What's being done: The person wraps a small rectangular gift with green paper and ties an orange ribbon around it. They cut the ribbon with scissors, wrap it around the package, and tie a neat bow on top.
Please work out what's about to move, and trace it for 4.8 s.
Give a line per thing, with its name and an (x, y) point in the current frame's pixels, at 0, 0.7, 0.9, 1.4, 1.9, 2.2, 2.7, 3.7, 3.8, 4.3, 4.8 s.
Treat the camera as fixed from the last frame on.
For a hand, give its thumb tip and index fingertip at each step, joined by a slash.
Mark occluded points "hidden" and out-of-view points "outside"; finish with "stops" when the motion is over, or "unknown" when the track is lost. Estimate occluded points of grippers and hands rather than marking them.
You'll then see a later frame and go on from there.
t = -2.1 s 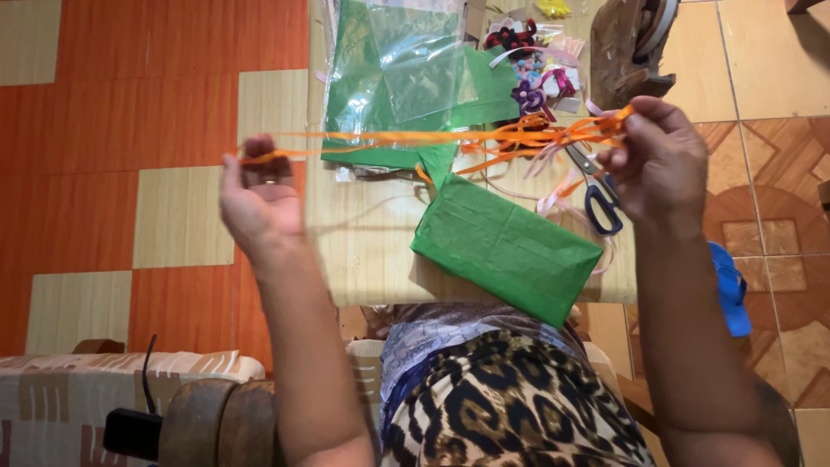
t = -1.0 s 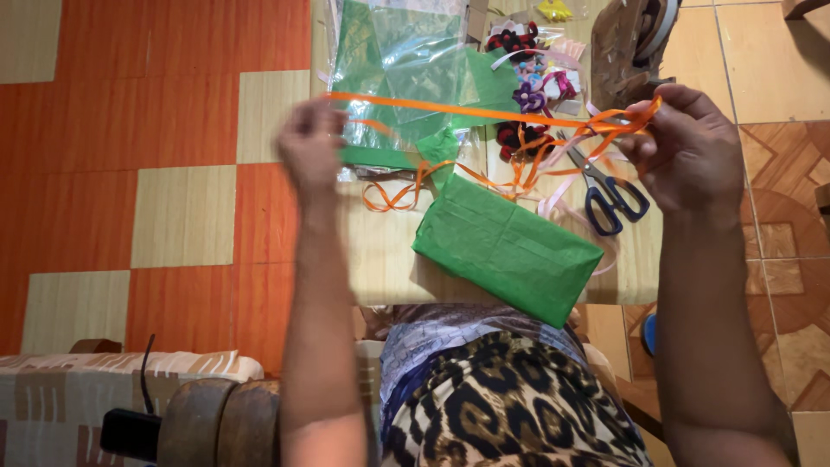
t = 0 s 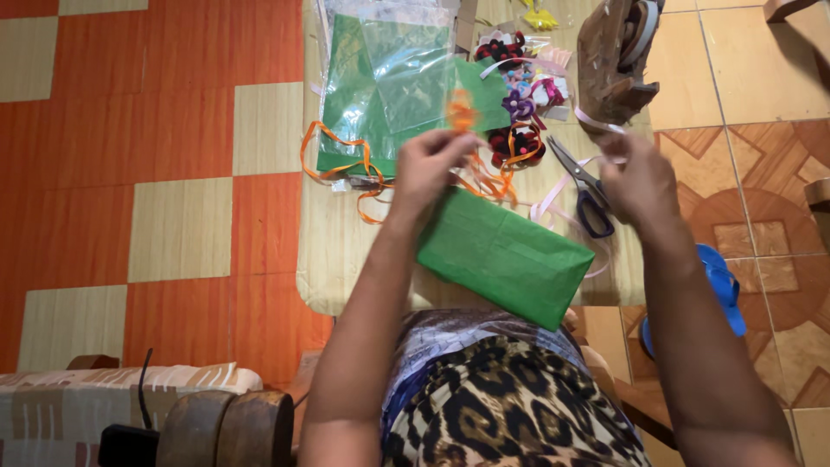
blue-handled scissors: (584, 187) (590, 178) (594, 167) (521, 226) (502, 220) (494, 220) (485, 211) (502, 210) (502, 210) (589, 163) (589, 173)
long orange ribbon: (464, 145) (371, 130) (389, 134) (439, 139) (426, 139) (419, 140) (421, 134) (448, 140) (448, 140) (438, 133) (393, 93)
left hand: (469, 139)/(474, 142) (367, 134)/(376, 128) (383, 144)/(395, 142) (428, 149)/(442, 150) (431, 155)/(436, 149) (424, 157)/(431, 153) (434, 161)/(441, 155) (455, 170)/(465, 168) (457, 169)/(467, 167) (419, 146)/(433, 144) (423, 87)/(429, 85)
right hand: (603, 161)/(601, 144) (602, 211)/(611, 171) (595, 204)/(591, 168) (560, 250)/(517, 226) (535, 239)/(502, 222) (523, 243)/(494, 219) (504, 236)/(488, 206) (508, 238)/(501, 205) (505, 238)/(501, 207) (601, 179)/(574, 156) (584, 196)/(601, 170)

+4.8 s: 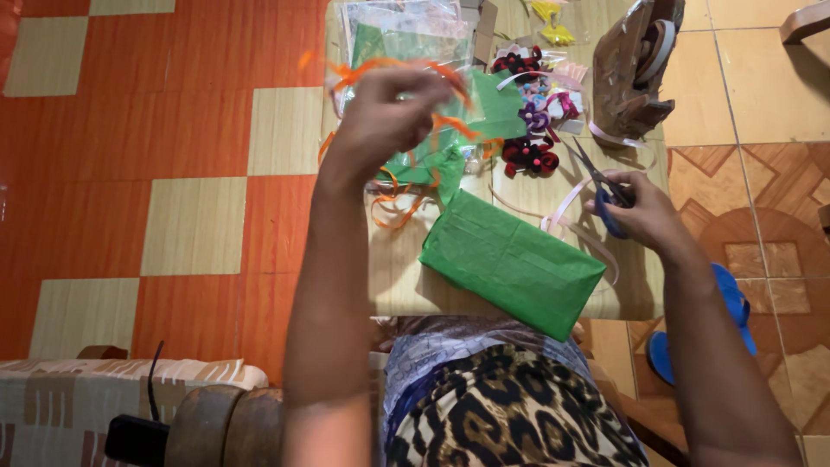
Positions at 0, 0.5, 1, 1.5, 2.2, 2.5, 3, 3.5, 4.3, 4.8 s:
long orange ribbon: (412, 97) (416, 186) (415, 180) (502, 160) (524, 140) (577, 171) (532, 254) (569, 265) (552, 256) (519, 265)
left hand: (442, 92)/(448, 91) (481, 127)/(487, 111) (447, 133)/(449, 101) (487, 165)/(492, 135) (333, 54)/(273, 20) (562, 202)/(567, 155) (491, 241)/(487, 233) (548, 260)/(542, 250) (531, 249)/(526, 237) (437, 210)/(432, 214)
right hand: (593, 208)/(611, 184) (582, 174)/(598, 136) (566, 138)/(555, 145) (520, 167)/(513, 178) (715, 151)/(699, 150) (616, 183)/(596, 183) (624, 279)/(609, 262) (599, 279)/(590, 280) (579, 270)/(570, 272) (612, 322)/(610, 330)

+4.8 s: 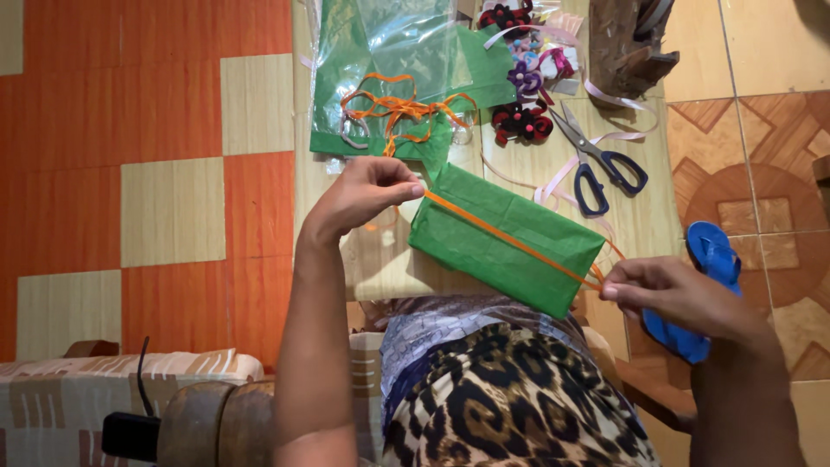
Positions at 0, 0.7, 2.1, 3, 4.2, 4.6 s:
green wrapped gift box: (507, 241) (508, 232) (488, 210) (486, 298) (526, 310) (544, 312)
long orange ribbon: (511, 240) (508, 229) (485, 208) (485, 299) (523, 310) (553, 308)
left hand: (421, 188)/(416, 193) (423, 193)/(422, 195) (386, 162)/(394, 161) (411, 191)/(413, 194) (455, 198)/(471, 203) (468, 216)/(481, 214)
right hand: (609, 292)/(608, 299) (584, 268)/(577, 269) (561, 249)/(563, 213) (554, 309)/(533, 287) (530, 245)/(521, 219) (531, 238)/(514, 207)

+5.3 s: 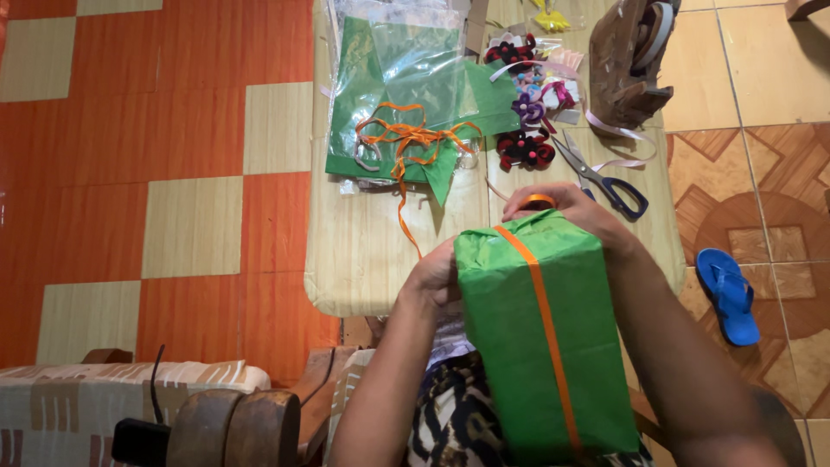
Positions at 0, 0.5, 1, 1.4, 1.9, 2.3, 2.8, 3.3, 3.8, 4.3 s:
green wrapped gift box: (546, 335) (538, 332) (546, 335) (550, 334) (545, 333) (544, 326) (529, 318) (521, 294) (497, 271) (467, 265)
long orange ribbon: (550, 335) (542, 332) (555, 335) (561, 331) (555, 330) (553, 324) (533, 318) (527, 292) (497, 272) (473, 264)
left hand: (488, 242)/(505, 241) (477, 243)/(493, 242) (489, 250)/(497, 235) (497, 244)/(501, 223) (481, 238)/(488, 227) (465, 229)/(417, 201) (457, 242)/(411, 217) (437, 244)/(400, 218) (425, 269)/(408, 231) (391, 260)/(373, 226)
right hand: (517, 221)/(511, 222) (519, 222)/(511, 223) (526, 235)/(513, 234) (530, 241)/(515, 237) (533, 245)/(515, 239) (527, 251)/(507, 242) (555, 258)/(545, 258) (553, 258)/(538, 259) (546, 271)/(536, 262) (562, 250)/(546, 243)

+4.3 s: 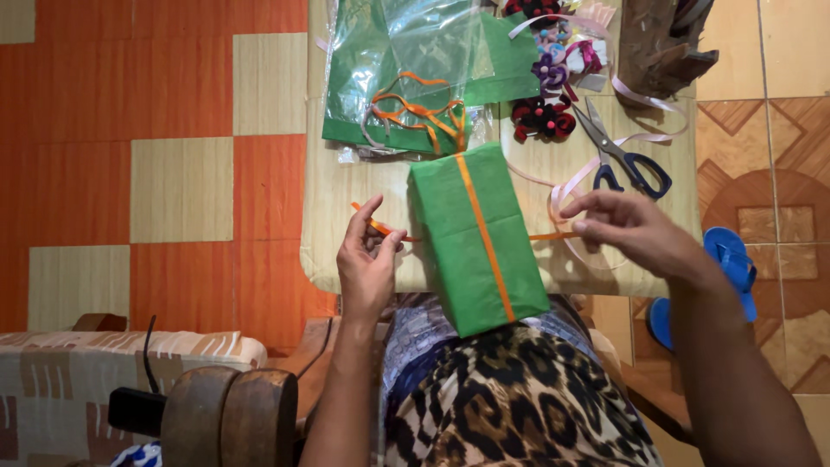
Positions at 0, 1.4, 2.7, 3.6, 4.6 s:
green wrapped gift box: (480, 240) (444, 235) (448, 220) (444, 224) (442, 228)
long orange ribbon: (485, 239) (451, 236) (447, 222) (435, 237) (412, 240)
left hand: (398, 232)/(379, 196) (370, 193)/(344, 152) (438, 245)/(399, 185) (425, 274)/(356, 252) (418, 275)/(384, 259)
right hand: (581, 226)/(564, 218) (469, 187)/(498, 162) (495, 261)/(494, 257) (432, 245)/(433, 239) (396, 242)/(397, 239)

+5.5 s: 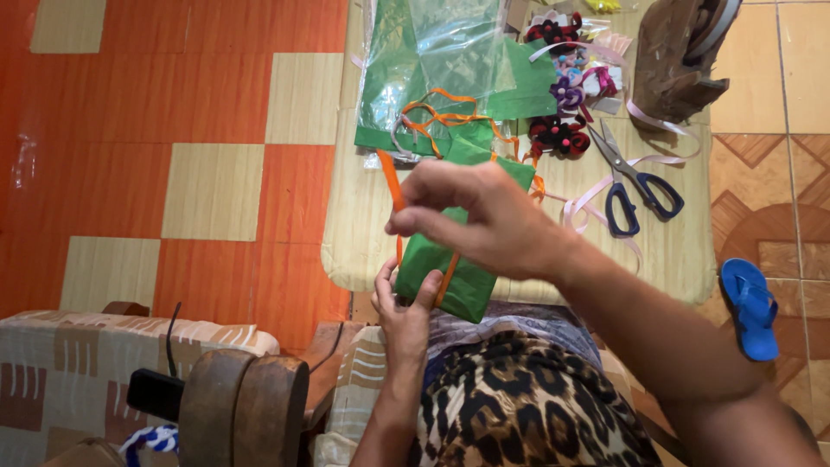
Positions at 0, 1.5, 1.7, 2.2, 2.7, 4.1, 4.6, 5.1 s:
green wrapped gift box: (464, 231) (468, 222) (470, 221) (450, 216) (458, 217) (468, 212) (469, 214) (475, 213)
long orange ribbon: (428, 231) (482, 210) (480, 197) (439, 214) (447, 214) (462, 209) stops
tangled orange ribbon offcut: (437, 114) (437, 114) (437, 114) (437, 114) (437, 114) (458, 110) (686, 85) (698, 87)
left hand: (437, 272)/(394, 257) (445, 258)/(387, 244) (440, 260)/(388, 236) (416, 253)/(408, 240) (423, 252)/(418, 239) (438, 250)/(424, 238) (438, 249)/(420, 240) (427, 248)/(424, 234)
right hand: (400, 221)/(402, 219) (608, 127)/(599, 127) (612, 112)/(601, 104) (531, 211)/(527, 207) (533, 223)/(536, 218) (504, 119)/(511, 118) (754, 70)/(802, 42) (540, 227)/(540, 218)

